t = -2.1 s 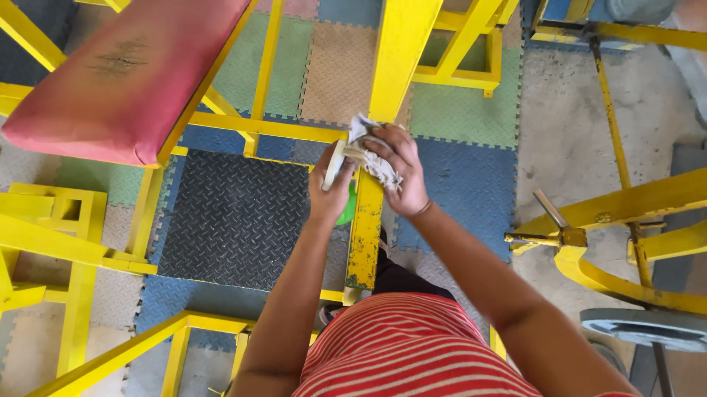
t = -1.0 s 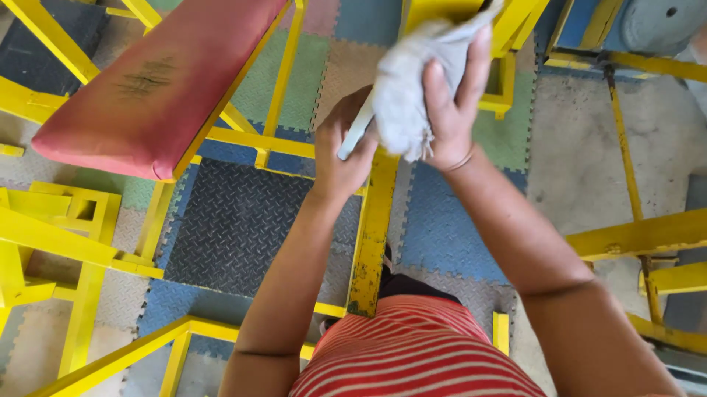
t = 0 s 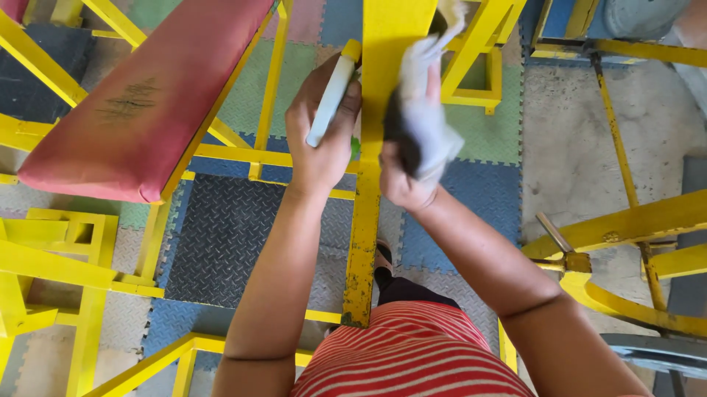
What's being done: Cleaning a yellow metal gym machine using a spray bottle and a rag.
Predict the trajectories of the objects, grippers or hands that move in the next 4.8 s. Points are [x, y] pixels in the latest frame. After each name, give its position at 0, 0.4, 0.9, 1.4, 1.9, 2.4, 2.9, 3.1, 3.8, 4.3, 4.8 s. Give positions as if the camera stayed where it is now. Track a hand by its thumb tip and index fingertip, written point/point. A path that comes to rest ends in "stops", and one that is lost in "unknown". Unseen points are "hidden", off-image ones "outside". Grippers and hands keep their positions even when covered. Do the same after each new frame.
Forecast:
green spray bottle with white trigger head: [335, 108] [330, 162] [322, 174] [334, 142] [335, 145] [340, 218] [308, 283] [307, 289] [319, 323] [319, 321] [322, 317]
dirty gray-white rag: [422, 110] [354, 61] [360, 93] [422, 113] [448, 64] [380, 214] [348, 256] [342, 205] [395, 278] [352, 260] [369, 313]
left hand: [354, 85]/[348, 57] [343, 120]/[341, 101] [340, 132]/[334, 108] [355, 127]/[347, 99] [355, 132]/[350, 108] [355, 206]/[353, 187] [318, 269]/[316, 247] [318, 276]/[317, 254] [329, 307]/[326, 288] [329, 311]/[323, 291] [333, 309]/[330, 290]
right hand: [403, 108]/[422, 68] [350, 91]/[327, 42] [368, 108]/[354, 76] [386, 131]/[404, 92] [416, 71]/[410, 61] [376, 232]/[376, 209] [357, 283]/[332, 261] [353, 236]/[335, 215] [382, 294]/[366, 291] [378, 244]/[358, 244] [369, 283]/[361, 279]

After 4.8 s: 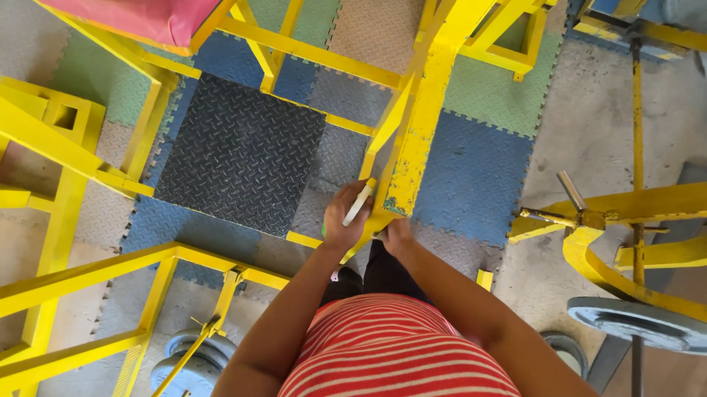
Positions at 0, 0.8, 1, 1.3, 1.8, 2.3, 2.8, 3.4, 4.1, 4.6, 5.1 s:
green spray bottle with white trigger head: [355, 207] [340, 214] [339, 218] [336, 219] [332, 220] [345, 235] [347, 217] [425, 268] [424, 241] [429, 219] [432, 216]
dirty gray-white rag: [381, 233] [372, 235] [368, 251] [363, 266] [349, 261] [326, 300] [324, 260] [357, 207] [361, 196] [370, 154] [374, 151]
left hand: [367, 201]/[367, 181] [354, 204]/[353, 189] [352, 209]/[350, 194] [349, 209]/[347, 193] [348, 214]/[350, 186] [376, 274]/[348, 193] [317, 266]/[322, 246] [365, 210]/[368, 205] [368, 195]/[373, 178] [366, 144]/[371, 142] [377, 147]/[382, 139]
right hand: [387, 203]/[379, 198] [375, 240]/[369, 227] [368, 265]/[365, 245] [381, 281]/[365, 251] [366, 262]/[351, 248] [338, 272]/[329, 250] [341, 260]/[327, 241] [414, 276]/[440, 216] [412, 232]/[403, 214] [411, 188]/[410, 170] [414, 193]/[411, 172]

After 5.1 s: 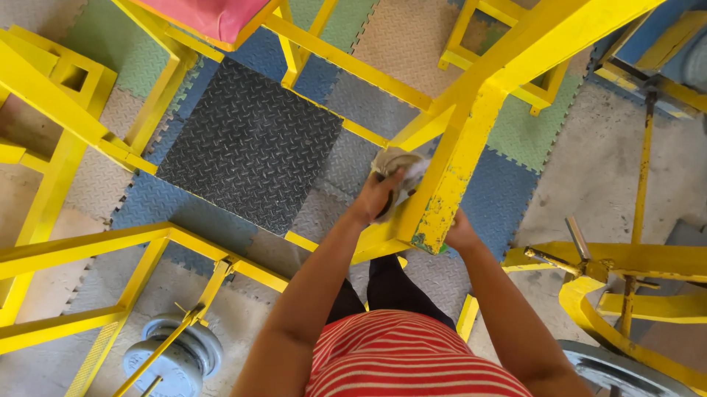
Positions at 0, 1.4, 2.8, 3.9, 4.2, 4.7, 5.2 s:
green spray bottle with white trigger head: [444, 248] [392, 267] [436, 266] [444, 252] [434, 272] [432, 253] [452, 225]
dirty gray-white rag: [398, 176] [385, 247] [378, 214] [399, 247] [388, 251] [387, 201] [410, 173]
left hand: [403, 173]/[407, 165] [400, 257]/[391, 235] [399, 192]/[399, 193] [414, 251]/[415, 222] [391, 254]/[383, 231] [388, 192]/[391, 182] [430, 170]/[414, 161]
right hand: [429, 222]/[429, 200] [417, 234]/[428, 221] [433, 252]/[435, 229] [441, 253]/[444, 229] [433, 257]/[433, 232] [435, 236]/[436, 211] [459, 214]/[463, 192]

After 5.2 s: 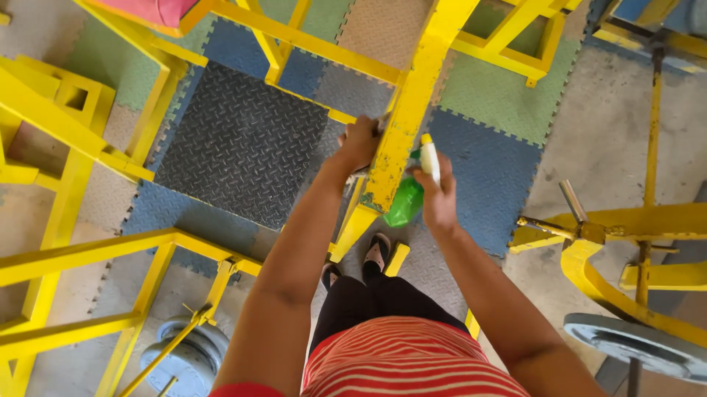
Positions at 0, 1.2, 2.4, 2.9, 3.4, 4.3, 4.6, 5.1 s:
green spray bottle with white trigger head: [414, 187] [410, 218] [416, 261] [412, 295] [409, 289] [401, 291] [402, 289] [385, 251]
dirty gray-white rag: [373, 141] [346, 199] [353, 230] [376, 206] [405, 226] [364, 226] [354, 220] [357, 223]
left hand: [391, 135]/[378, 129] [357, 211]/[347, 192] [371, 232]/[379, 212] [386, 231]/[386, 200] [409, 230]/[412, 218] [384, 243]/[387, 226] [370, 241]/[375, 227] [364, 231]/[348, 212]
right hand: [420, 174]/[423, 152] [420, 216]/[424, 178] [418, 252]/[424, 224] [410, 284]/[413, 260] [407, 282]/[410, 256] [408, 292]/[407, 260] [404, 289]/[403, 257] [389, 242]/[395, 220]

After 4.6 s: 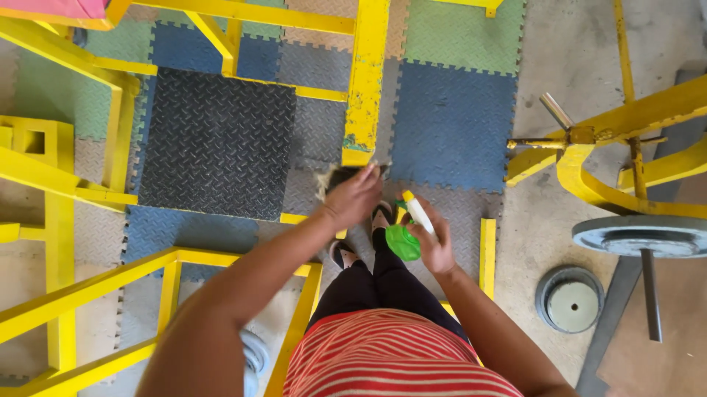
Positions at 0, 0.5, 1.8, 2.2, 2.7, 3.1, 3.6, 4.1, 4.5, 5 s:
green spray bottle with white trigger head: [409, 228] [384, 200] [385, 146] [379, 168] [364, 191] [382, 175] [384, 197] [392, 196] [398, 194] [378, 222]
dirty gray-white rag: [346, 180] [349, 181] [327, 166] [324, 163] [330, 172] [356, 181] [367, 172] [342, 181] [360, 193] [324, 190]
left hand: [367, 196]/[369, 181] [358, 188]/[338, 172] [359, 142]/[364, 146] [331, 165]/[334, 162] [341, 176]/[333, 163] [369, 181]/[352, 159] [376, 183]/[382, 162] [373, 192]/[373, 173] [373, 183]/[370, 168] [353, 211]/[364, 200]
right hand: [411, 228]/[402, 196] [386, 190]/[387, 167] [381, 145]/[377, 120] [372, 158]/[371, 139] [372, 165]/[374, 144] [375, 171]/[376, 156] [394, 172]/[390, 153] [398, 173]/[400, 159] [406, 175]/[408, 162] [380, 214]/[377, 192]

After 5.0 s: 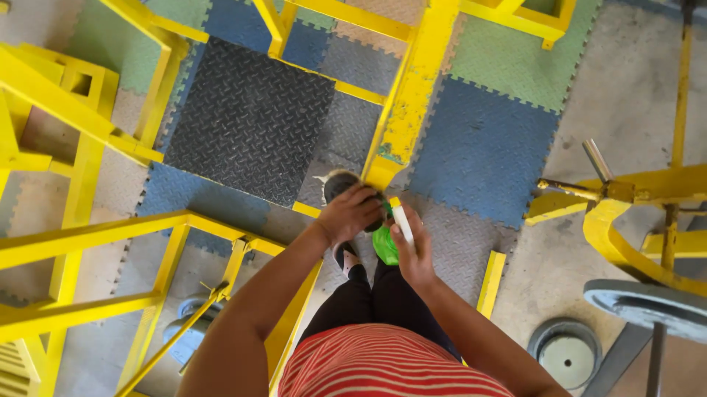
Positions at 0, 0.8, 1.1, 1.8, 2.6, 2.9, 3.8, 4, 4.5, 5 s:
green spray bottle with white trigger head: [392, 234] [312, 252] [297, 267] [247, 328] [216, 390] outside outside outside outside outside
dirty gray-white rag: [345, 190] [305, 206] [261, 222] [216, 276] [154, 292] outside outside outside outside outside
left hand: [369, 217]/[382, 208] [302, 220]/[297, 195] [294, 276]/[249, 259] [274, 341]/[222, 318] [235, 378]/[187, 372] [252, 396]/outside outside outside outside outside
right hand: [396, 226]/[397, 203] [323, 255]/[295, 232] [286, 263]/[270, 237] [248, 312]/[225, 267] [178, 299]/[158, 280] outside outside outside outside outside

